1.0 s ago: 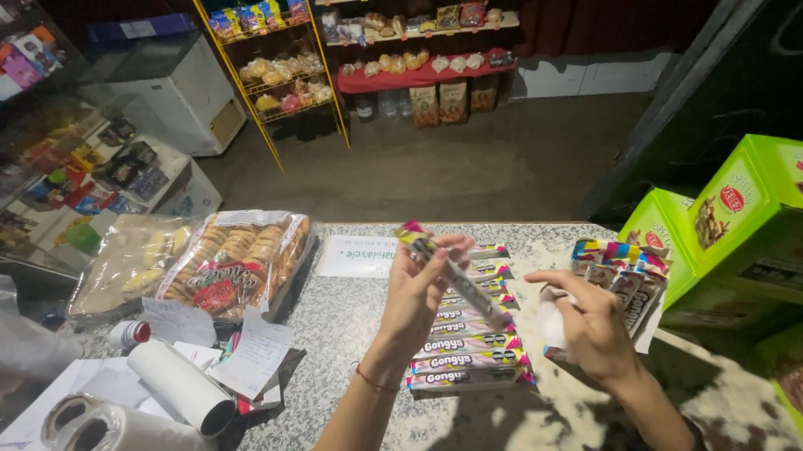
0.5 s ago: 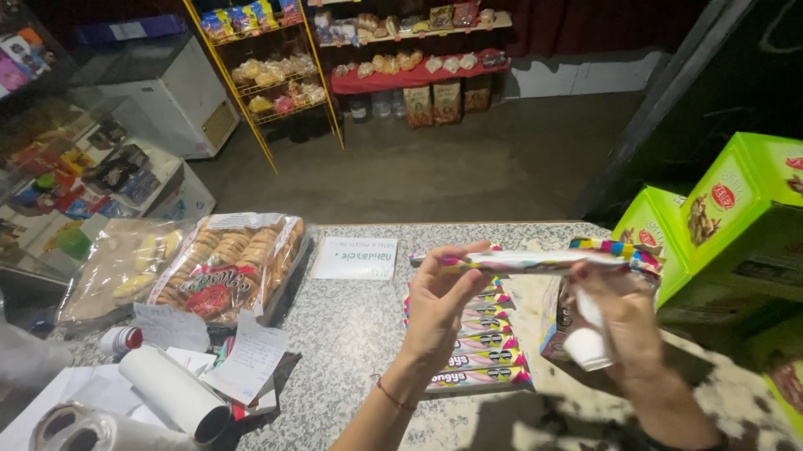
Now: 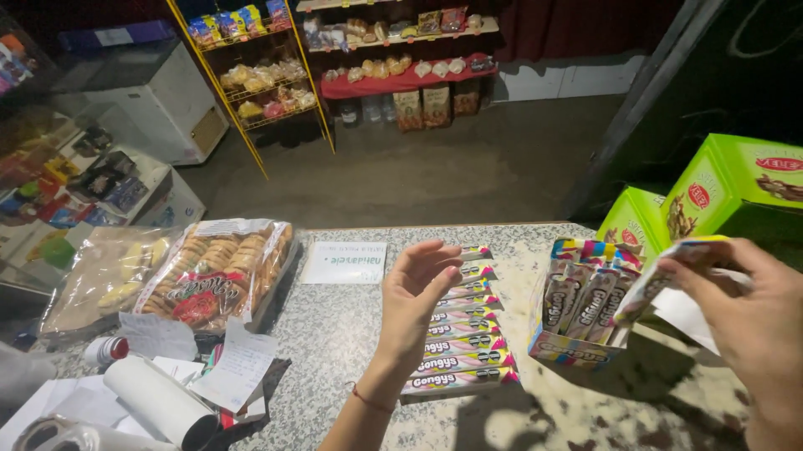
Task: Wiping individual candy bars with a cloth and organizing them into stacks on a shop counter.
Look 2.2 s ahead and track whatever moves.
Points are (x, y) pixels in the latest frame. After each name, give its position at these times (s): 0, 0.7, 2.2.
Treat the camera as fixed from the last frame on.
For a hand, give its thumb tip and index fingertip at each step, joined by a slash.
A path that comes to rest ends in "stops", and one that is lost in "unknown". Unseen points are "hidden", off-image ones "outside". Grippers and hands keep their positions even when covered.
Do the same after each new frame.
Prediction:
Gongys candy bar: (659, 282) (615, 305) hidden
white wiping cloth: (693, 313) (649, 317) (638, 285)
Gongys candy bar: (457, 254) (457, 254) (422, 227)
left hand: (456, 270)/(444, 245) (457, 272)/(444, 251) (425, 247)/(424, 245)
right hand: (666, 270)/(676, 245) (614, 290)/(638, 279) (609, 288)/(614, 239)

